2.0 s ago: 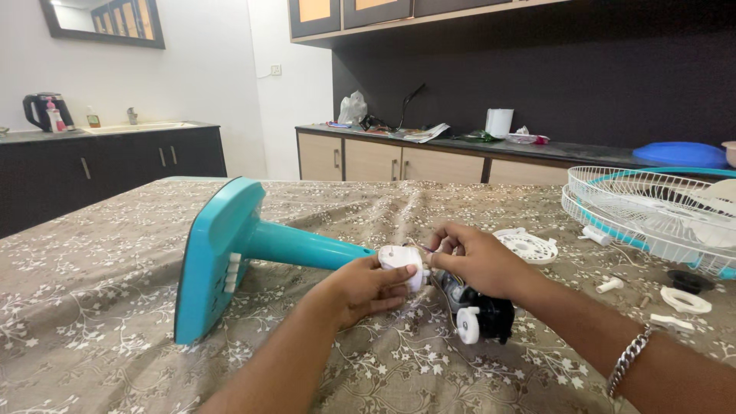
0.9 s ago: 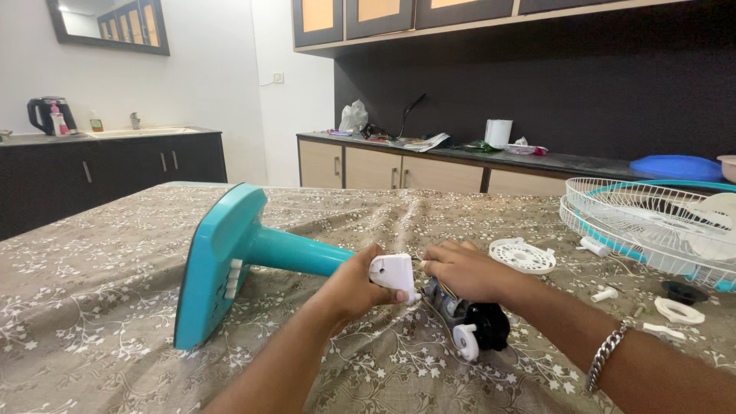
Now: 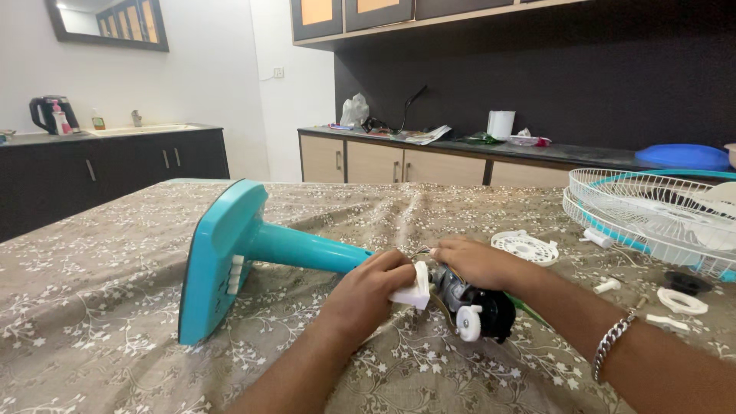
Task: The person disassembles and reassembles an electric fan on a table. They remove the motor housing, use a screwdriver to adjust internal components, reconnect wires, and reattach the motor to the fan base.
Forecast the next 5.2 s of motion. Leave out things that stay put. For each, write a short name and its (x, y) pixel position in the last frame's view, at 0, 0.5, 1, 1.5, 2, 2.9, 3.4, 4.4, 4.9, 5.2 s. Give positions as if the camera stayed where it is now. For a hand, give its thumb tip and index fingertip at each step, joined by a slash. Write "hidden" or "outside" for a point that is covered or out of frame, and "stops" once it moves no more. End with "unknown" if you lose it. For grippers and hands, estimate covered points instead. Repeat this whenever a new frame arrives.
teal fan base with stem: (241, 247) (241, 247) (245, 245) (224, 246) (214, 236) (222, 240) (231, 256) (229, 254) (224, 247) (228, 248)
white plastic neck bracket: (415, 291) (396, 307) (396, 307) (402, 270) (413, 256) (412, 260) (419, 268) (416, 270) (409, 272) (410, 274)
grey and black fan motor with wires: (475, 305) (465, 295) (460, 294) (469, 271) (477, 269) (471, 275) (468, 295) stops
left hand: (401, 292)/(410, 283) (352, 269)/(316, 268) (339, 233)/(319, 250) (326, 227)/(324, 232) (328, 223)/(339, 223) (384, 243)/(365, 231) (392, 254)/(371, 229) (377, 243)/(384, 245) (369, 249)/(375, 254) (371, 250)/(378, 256)
right hand: (439, 265)/(431, 259) (460, 255)/(468, 276) (444, 299)/(460, 276) (459, 275)/(476, 246) (470, 277)/(491, 241) (456, 283)/(493, 240) (409, 240)/(400, 203) (415, 234)/(382, 224) (409, 237)/(397, 235) (394, 249)/(387, 246)

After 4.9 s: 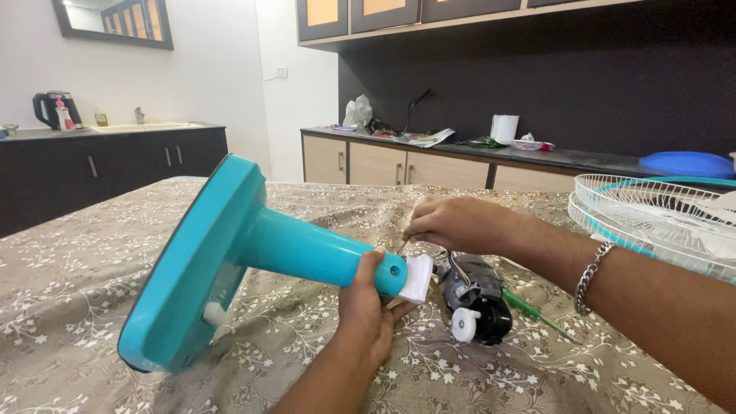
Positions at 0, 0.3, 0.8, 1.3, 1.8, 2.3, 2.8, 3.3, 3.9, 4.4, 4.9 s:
teal fan base with stem: (231, 250) (235, 251) (240, 252) (237, 253) (236, 249) (241, 246) (273, 230) (269, 227) (241, 203) (216, 186) (215, 142)
white plastic neck bracket: (417, 278) (418, 280) (419, 282) (419, 278) (417, 278) (423, 257) (434, 254) (429, 256) (445, 235) (463, 228) (465, 191)
grey and black fan motor with wires: (475, 299) (475, 299) (475, 299) (475, 299) (479, 297) (482, 272) (492, 263) (492, 265) (515, 248) (549, 247) (558, 206)
left hand: (376, 254)/(381, 259) (378, 255)/(385, 261) (384, 256)/(387, 261) (387, 257)/(388, 258) (381, 255)/(388, 261) (384, 237)/(390, 244) (396, 230)/(406, 235) (386, 231)/(402, 233) (387, 210)/(407, 210) (387, 202)/(420, 196) (390, 164)/(426, 157)
right hand: (417, 242)/(405, 240) (402, 254)/(394, 251) (404, 254)/(398, 252) (456, 203)/(468, 218) (463, 278)/(478, 262) (471, 273)/(488, 236) (471, 278)/(497, 238) (466, 283)/(496, 241) (492, 273)/(531, 220) (516, 279)/(582, 212) (514, 241)/(595, 172)

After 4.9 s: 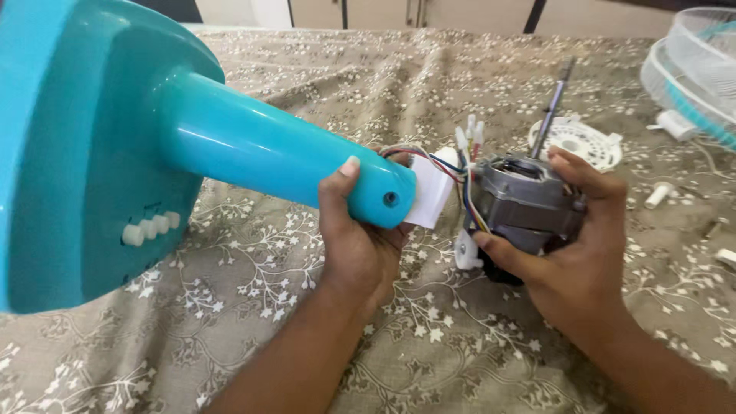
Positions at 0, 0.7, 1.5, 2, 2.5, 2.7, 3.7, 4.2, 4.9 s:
teal fan base with stem: (144, 147) (197, 211) (221, 227) (220, 229) (218, 241) (217, 240) (212, 237) (231, 239) (215, 249)
white plastic neck bracket: (431, 190) (400, 236) (402, 263) (400, 262) (393, 273) stops
grey and black fan motor with wires: (523, 212) (468, 256) (460, 291) (453, 301) stops
small metal bolt: (619, 279) (619, 279) (619, 279) (610, 285) (605, 288) (604, 289) (508, 256) (414, 260) (381, 297)
left hand: (349, 164)/(389, 153) (361, 213)/(369, 214) (370, 238)/(372, 243) (367, 239)/(368, 244) (359, 247)/(361, 254) (361, 250)/(362, 255) (345, 246)/(356, 254) (362, 253)/(373, 292) (373, 289)/(385, 274)
right hand: (483, 240)/(560, 168) (442, 261)/(468, 210) (461, 262)/(464, 236) (507, 240)/(508, 232) (617, 288)/(645, 294) (608, 290)/(636, 294) (522, 253)/(517, 256) (428, 256)/(427, 254) (403, 289)/(381, 298)

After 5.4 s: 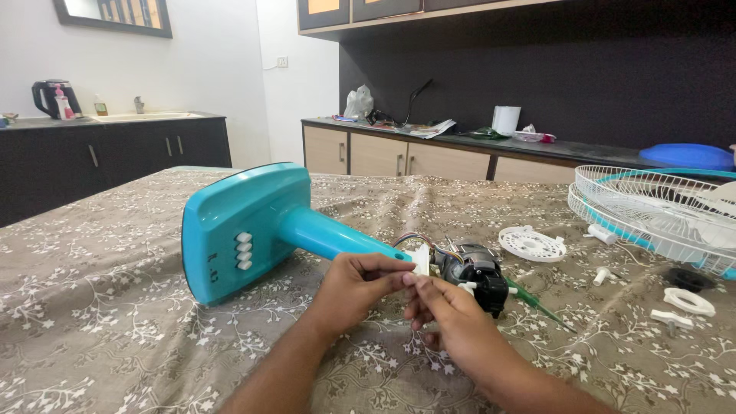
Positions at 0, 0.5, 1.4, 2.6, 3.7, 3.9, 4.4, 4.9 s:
small metal bolt: (412, 277) (419, 277) (418, 275) (416, 274) (419, 279) (416, 279) (433, 217) (429, 229)
left hand: (404, 281)/(410, 268) (406, 277)/(411, 255) (401, 272)/(404, 254) (401, 270)/(403, 255) (409, 283)/(413, 259) (412, 282)/(416, 262) (422, 217)/(421, 209) (426, 229)/(424, 220)
right hand: (425, 282)/(408, 301) (438, 275)/(426, 302) (453, 259)/(412, 299) (449, 263)/(412, 299) (433, 282)/(420, 297) (423, 282)/(417, 287) (444, 229)/(434, 221) (445, 225)/(435, 219)

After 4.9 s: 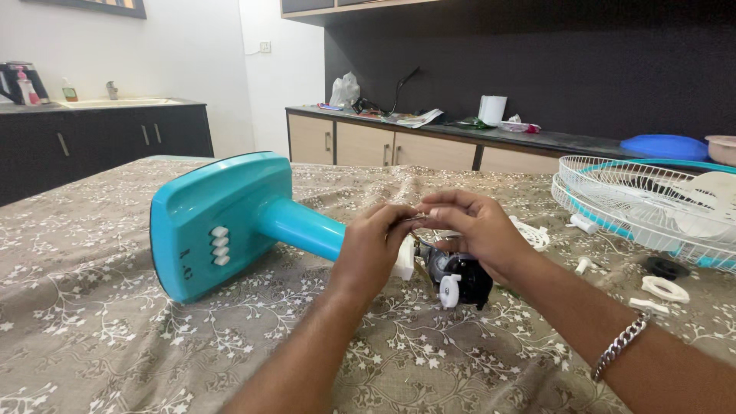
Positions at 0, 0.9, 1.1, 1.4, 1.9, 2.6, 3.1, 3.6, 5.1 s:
small metal bolt: (419, 219) (417, 229) (417, 230) (419, 231) (424, 231) (427, 231) (429, 228) (430, 229) (421, 233)
left hand: (415, 219)/(413, 209) (425, 240)/(416, 227) (426, 240)/(416, 229) (428, 237)/(407, 236) (416, 228)/(414, 224) (423, 238)/(416, 230) (413, 231)/(413, 223) (414, 230)/(413, 224) (418, 240)/(420, 224)
right hand: (435, 214)/(424, 208) (436, 231)/(431, 230) (431, 242)/(431, 237) (437, 242)/(433, 234) (437, 242)/(429, 230) (444, 230)/(436, 224) (438, 234)/(434, 218) (453, 217)/(439, 229) (439, 237)/(435, 230)

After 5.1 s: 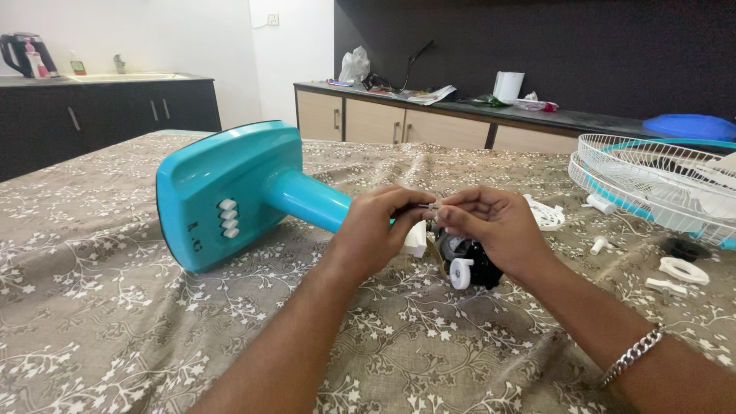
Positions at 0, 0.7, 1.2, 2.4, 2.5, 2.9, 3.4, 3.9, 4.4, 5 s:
left hand: (428, 213)/(431, 198) (433, 207)/(421, 225) (432, 209)/(423, 219) (433, 208)/(431, 209) (434, 228)/(412, 220) (433, 224)/(421, 207) (431, 211)/(421, 210) (428, 209)/(415, 211) stops
right hand: (449, 212)/(445, 205) (446, 228)/(443, 220) stops

